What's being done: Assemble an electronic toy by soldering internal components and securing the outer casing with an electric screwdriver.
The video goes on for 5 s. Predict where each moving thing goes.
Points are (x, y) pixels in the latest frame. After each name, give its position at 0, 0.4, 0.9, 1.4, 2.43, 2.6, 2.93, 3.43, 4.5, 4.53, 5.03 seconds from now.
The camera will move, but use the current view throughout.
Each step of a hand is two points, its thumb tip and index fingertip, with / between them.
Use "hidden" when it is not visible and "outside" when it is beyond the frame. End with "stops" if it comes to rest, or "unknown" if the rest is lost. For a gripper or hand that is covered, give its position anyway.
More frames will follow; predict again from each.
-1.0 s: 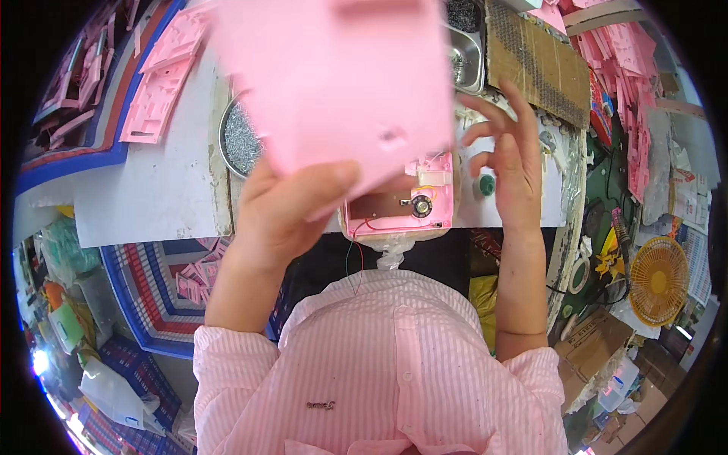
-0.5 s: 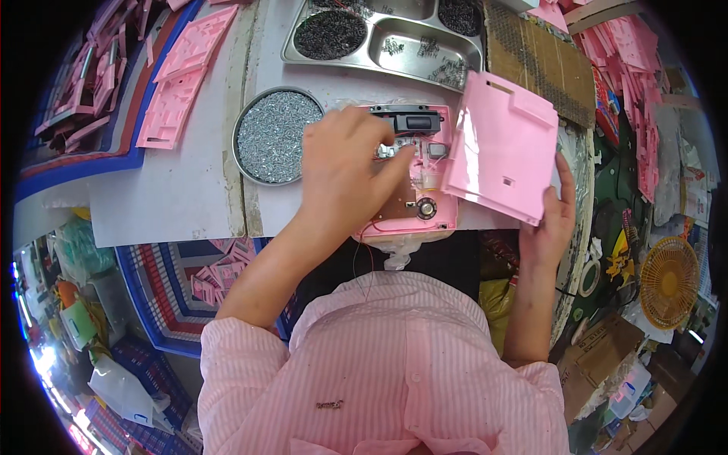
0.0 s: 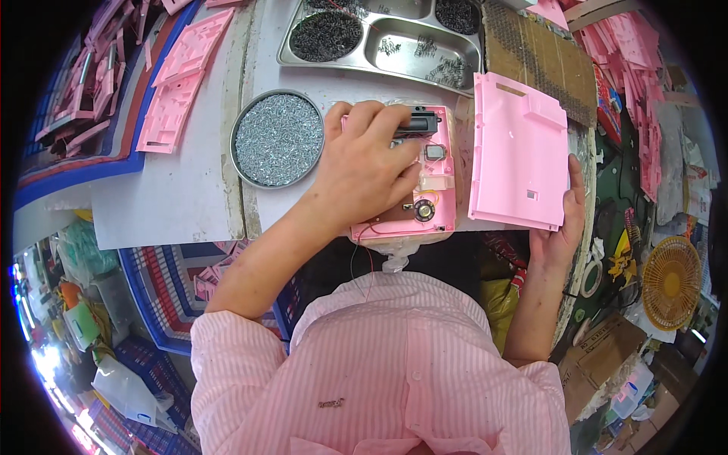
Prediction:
pink plastic casing cover: (519, 152) (468, 149) (403, 164) stops
gray electric screwdriver: hidden hidden hidden hidden outside outside outside (621, 190) (623, 225) (623, 223) (596, 217)
left hand: (408, 165)/(418, 147) (416, 204)/(393, 124) (369, 213)/(348, 152) (358, 225)/(341, 175) (345, 208)/(339, 174) (296, 148)/(288, 141) (290, 125)/(282, 129) (389, 198)/(388, 190) (416, 222)/(420, 211) (414, 222)/(420, 211) (389, 208)/(384, 202)
right hand: (569, 189)/(567, 156) (523, 185)/(527, 148) (444, 191)/(447, 151) (448, 194)/(432, 156) (472, 168)/(463, 133) outside outside (565, 201)/(530, 65) (591, 250)/(561, 142) (588, 248)/(553, 139) (524, 217)/(515, 154)

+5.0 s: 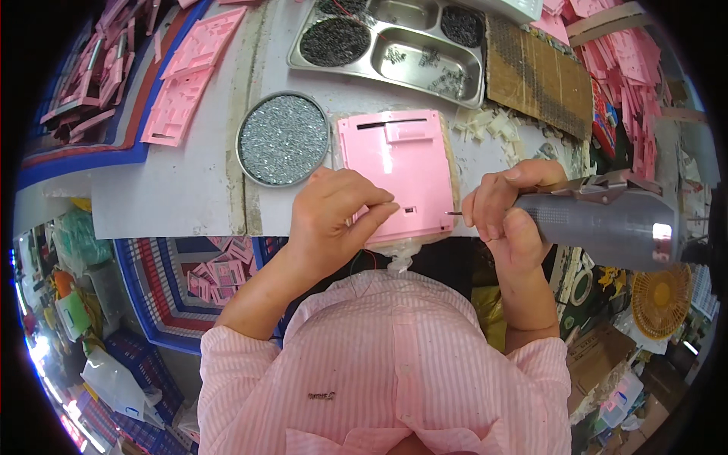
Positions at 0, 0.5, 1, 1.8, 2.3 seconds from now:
gray electric screwdriver: (580, 222) (547, 275) (604, 251) (595, 156) (566, 81)
left hand: (388, 211)/(384, 205) (428, 240)/(427, 231) (445, 237)/(450, 228) (432, 191)/(437, 183) (329, 121)/(322, 111)
right hand: (516, 222)/(509, 164) (473, 254)/(481, 222) (560, 289)/(563, 217) (557, 188)/(548, 127) (505, 82)/(506, 62)

